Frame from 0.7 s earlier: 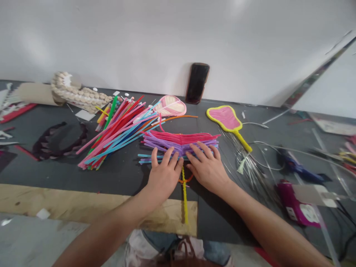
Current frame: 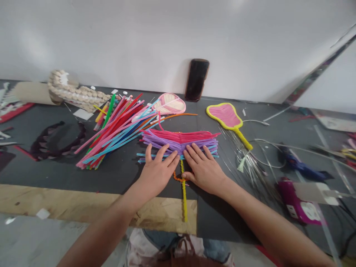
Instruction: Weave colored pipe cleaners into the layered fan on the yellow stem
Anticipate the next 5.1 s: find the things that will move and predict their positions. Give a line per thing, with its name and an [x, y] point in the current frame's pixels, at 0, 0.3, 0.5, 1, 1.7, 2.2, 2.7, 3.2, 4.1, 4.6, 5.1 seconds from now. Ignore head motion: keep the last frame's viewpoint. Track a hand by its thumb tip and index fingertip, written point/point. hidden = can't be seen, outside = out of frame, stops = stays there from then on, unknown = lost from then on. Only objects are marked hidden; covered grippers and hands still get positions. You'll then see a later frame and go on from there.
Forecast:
left hand: [168, 165]/[180, 159] [172, 166]/[180, 159] [172, 166]/[180, 159] [174, 165]/[182, 158] [174, 166]/[184, 160] [176, 166]/[183, 161] [175, 166]/[184, 160] [173, 165]/[184, 159] [174, 165]/[184, 159] [168, 163]/[178, 162] [171, 163]/[178, 160]
right hand: [182, 172]/[182, 152] [184, 175]/[181, 155] [184, 178]/[182, 157] [209, 156]/[199, 146] [190, 158]/[192, 158] [188, 156]/[188, 157] [195, 150]/[196, 152] [229, 177]/[228, 175] [183, 168]/[179, 152] stops

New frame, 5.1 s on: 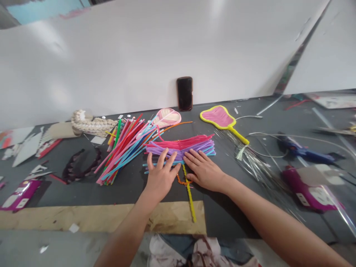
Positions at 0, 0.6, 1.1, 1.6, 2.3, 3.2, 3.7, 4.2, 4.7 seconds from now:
left hand: [174, 169]/[181, 165] [176, 169]/[181, 167] [177, 169]/[183, 166] [177, 170]/[182, 166] [178, 171]/[184, 166] [178, 164]/[176, 166] [176, 162]/[176, 167] [175, 164]/[175, 167] [166, 161]/[167, 165]
right hand: [186, 175]/[183, 158] [186, 174]/[182, 158] [186, 175]/[183, 158] [186, 175]/[183, 158] [191, 170]/[185, 165] [184, 179]/[183, 172] stops

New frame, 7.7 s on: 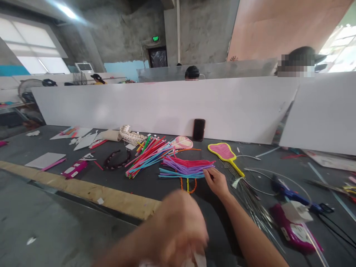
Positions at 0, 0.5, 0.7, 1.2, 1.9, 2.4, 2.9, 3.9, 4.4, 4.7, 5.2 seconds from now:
light blue pipe cleaner: hidden hidden hidden hidden [192, 157] [206, 174] [219, 175] [202, 177] [192, 175] [184, 174] [184, 172]
left hand: [192, 216]/[198, 212] [153, 158]/[151, 155] [149, 155]/[148, 155] [151, 156]/[152, 157] [166, 143]/[165, 143] [185, 169]/[185, 170] [186, 177]/[185, 179] [186, 176]/[187, 178] [180, 170]/[182, 172] [170, 163]/[173, 165] [168, 162]/[168, 166]
right hand: [204, 170]/[205, 178] [213, 165]/[214, 175] [211, 166]/[212, 175] [208, 168]/[210, 176] [213, 169]/[210, 167] [206, 173]/[203, 174] [208, 174]/[206, 177] [205, 176]/[203, 176] [189, 188]/[187, 185] [190, 188]/[187, 186] [208, 169]/[206, 170]

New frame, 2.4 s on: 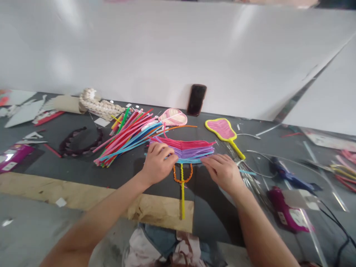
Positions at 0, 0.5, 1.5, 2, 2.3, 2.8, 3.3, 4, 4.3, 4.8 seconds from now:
light blue pipe cleaner: [205, 164] [219, 163] [197, 164] [185, 163] [175, 162] [175, 161] [179, 161] [178, 163] [179, 163] [181, 160]
left hand: [177, 158]/[177, 159] [177, 164]/[176, 166] [177, 162]/[178, 164] [169, 157]/[172, 159] [156, 149]/[160, 151] [154, 148]/[153, 153] [157, 146]/[155, 150] [170, 162]/[171, 152] [174, 164]/[176, 162] [167, 160]/[177, 160]
right hand: [204, 162]/[200, 162] [205, 161]/[203, 164] [201, 162]/[197, 162] [181, 178]/[179, 174] [182, 179]/[178, 175] [206, 156]/[203, 156] [187, 168]/[185, 166] [186, 163]/[187, 166] [186, 164]/[187, 165] [184, 161]/[186, 161]

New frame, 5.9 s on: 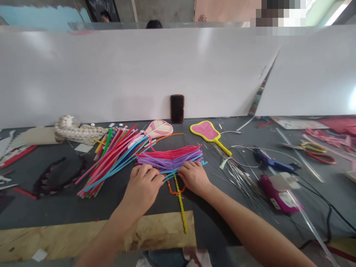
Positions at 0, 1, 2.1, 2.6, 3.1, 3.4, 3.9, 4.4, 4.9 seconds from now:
light blue pipe cleaner: [174, 173] [174, 174] [173, 174] [175, 173] [176, 174] [179, 172] [180, 172] [180, 173] [183, 171]
left hand: [160, 181]/[162, 182] [161, 195]/[163, 181] [165, 191]/[167, 176] [167, 175]/[170, 176] [171, 176]/[174, 176] [170, 175]/[174, 175] stops
right hand: [179, 173]/[180, 174] [180, 173]/[180, 175] [185, 178]/[170, 174] [186, 178]/[172, 175] [198, 160]/[191, 158] [214, 159]/[211, 159] [209, 167]/[209, 167] [205, 168]/[205, 167] [194, 171]/[193, 169]

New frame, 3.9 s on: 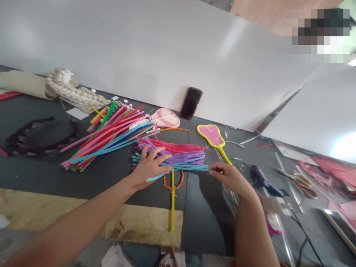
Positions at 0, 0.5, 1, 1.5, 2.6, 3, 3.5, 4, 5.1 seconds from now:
light blue pipe cleaner: [178, 168] [179, 170] [182, 168] [180, 168] [178, 167] [176, 165] [177, 164] [175, 165] [174, 161]
right hand: [209, 171]/[208, 171] [210, 172]/[207, 170] [193, 171]/[191, 169] [190, 167]/[190, 172] [182, 167]/[184, 169] [179, 164]/[180, 166] [178, 166]/[177, 167] [177, 166]/[177, 166] [175, 163]/[175, 166]

